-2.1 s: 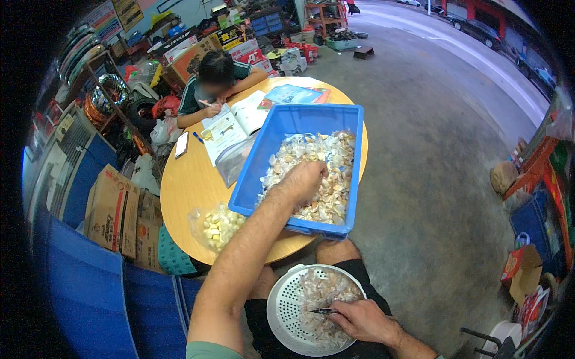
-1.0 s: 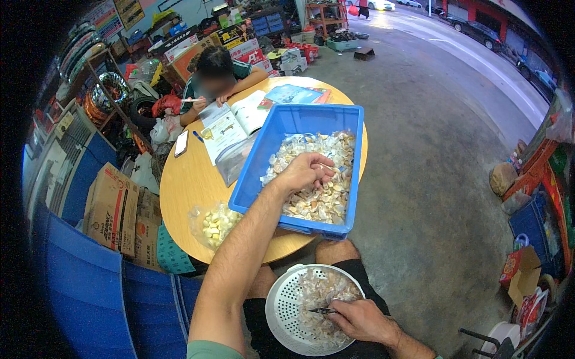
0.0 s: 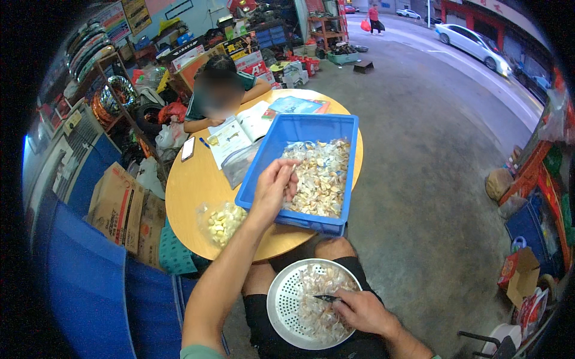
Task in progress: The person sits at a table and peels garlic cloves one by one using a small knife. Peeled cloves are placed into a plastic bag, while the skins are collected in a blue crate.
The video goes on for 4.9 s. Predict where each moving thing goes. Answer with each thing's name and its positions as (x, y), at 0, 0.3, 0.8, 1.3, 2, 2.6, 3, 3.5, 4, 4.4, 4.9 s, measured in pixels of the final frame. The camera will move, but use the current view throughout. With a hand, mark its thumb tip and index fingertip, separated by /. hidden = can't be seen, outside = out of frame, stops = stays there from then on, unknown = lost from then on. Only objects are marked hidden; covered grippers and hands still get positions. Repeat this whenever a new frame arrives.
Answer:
small knife: (331, 299) (340, 290) (317, 326) (311, 340) (320, 340) (318, 342) (321, 340) (324, 344) stops
garlic clove: (295, 167) (287, 244) (312, 327) (308, 343) (316, 346) (315, 347) (316, 347) (317, 350) (322, 355) stops
left hand: (289, 166)/(297, 165) (283, 246)/(285, 241) (306, 329)/(306, 321) (300, 340)/(306, 333) (309, 340)/(312, 337) (308, 342)/(312, 338) (304, 348)/(311, 339) (303, 350)/(313, 343) (309, 350)/(319, 345) (314, 351)/(319, 345) (315, 348)/(317, 342)
right hand: (336, 306)/(335, 298) (344, 300)/(342, 296) (314, 337)/(324, 328) (308, 351)/(318, 342) (316, 348)/(326, 339) (316, 350)/(327, 340) (317, 351)/(330, 340) (316, 354)/(332, 344) (323, 358)/(335, 348) stops

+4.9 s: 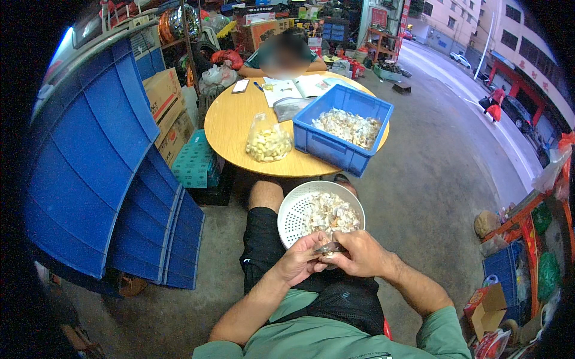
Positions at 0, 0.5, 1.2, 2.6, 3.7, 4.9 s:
small knife: (331, 248) (324, 245) (318, 225) (334, 219) (322, 218) (325, 211)
garlic clove: (328, 254) (323, 252) hidden (307, 220) (315, 229) (315, 227)
left hand: (324, 246)/(326, 244) (320, 244)/(323, 239) (308, 225)/(316, 225) (301, 218)/(314, 219) (308, 225)/(315, 226) (311, 227)/(316, 219)
right hand: (326, 257)/(342, 250) (323, 254)/(330, 244) (317, 231)/(323, 228) (331, 231)/(339, 228) (323, 227)/(331, 227) (322, 222)/(325, 225)

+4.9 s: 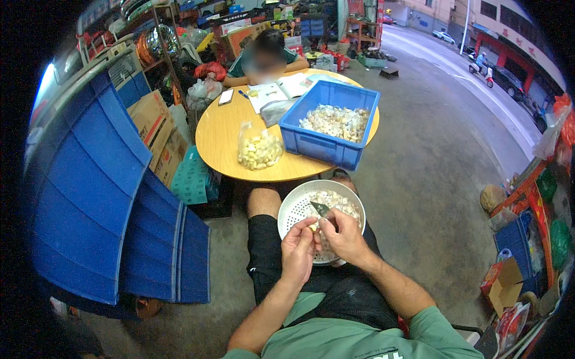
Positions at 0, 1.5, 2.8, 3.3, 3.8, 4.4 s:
small knife: (322, 210) (322, 222) (330, 247) (330, 222) (326, 228) (331, 229)
left hand: (310, 228)/(314, 219) (313, 232)/(311, 224) (308, 231)/(310, 221) (316, 236)/(315, 223) (320, 240)/(317, 228) (303, 229)/(307, 218)
right hand: (320, 221)/(324, 224) (321, 229)/(330, 224) (325, 252)/(330, 243) (327, 231)/(338, 225) (324, 235)/(336, 230) (328, 235)/(336, 232)

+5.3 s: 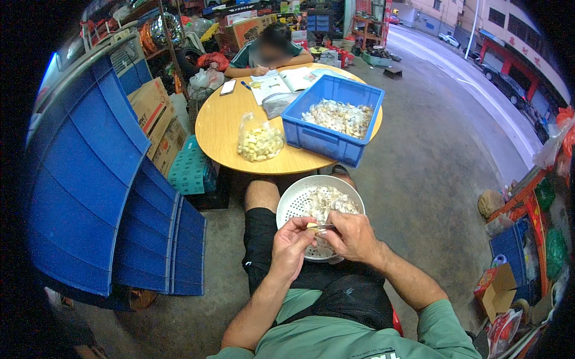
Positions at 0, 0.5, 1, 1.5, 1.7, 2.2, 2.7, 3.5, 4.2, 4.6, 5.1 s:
small knife: (325, 227) (325, 234) (332, 232) (340, 215) (336, 213) (325, 226) (326, 231) (329, 230) (328, 227) (331, 224) (326, 229)
right hand: (324, 234)/(334, 227) (322, 241)/(332, 232) (328, 241)/(336, 236) (337, 226)/(344, 225) (338, 224)/(345, 220) (324, 234)/(335, 227) (323, 240)/(329, 238) (327, 239)/(338, 227) (325, 237)/(336, 228) (326, 234)/(335, 230) (322, 237)/(331, 231)

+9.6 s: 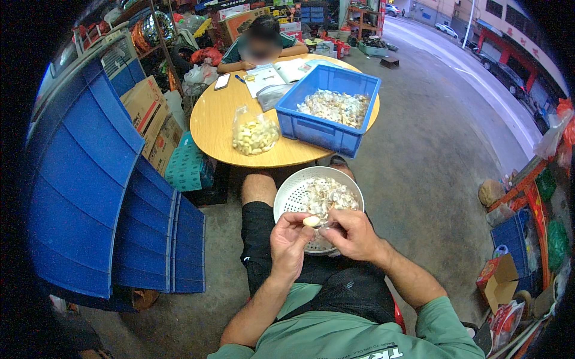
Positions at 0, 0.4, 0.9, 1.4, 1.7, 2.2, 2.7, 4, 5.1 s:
small knife: (327, 225) (325, 220) (327, 223) (329, 215) (330, 206) (324, 216) (326, 223) (331, 223) (329, 227)
left hand: (311, 226)/(307, 216) (312, 229)/(309, 220) (314, 230)/(310, 223) (309, 226)/(307, 217) (310, 226)/(309, 212) (309, 225)/(310, 215) (307, 225)/(311, 212) (316, 231)/(315, 219) (319, 232)/(321, 218)
right hand: (322, 232)/(331, 227) (323, 229)/(332, 222) (322, 230)/(333, 222) (331, 224)/(339, 219) (336, 219)/(340, 213) (321, 227)/(330, 220) (323, 227)/(332, 225) (327, 230)/(334, 224) (328, 234)/(336, 226)

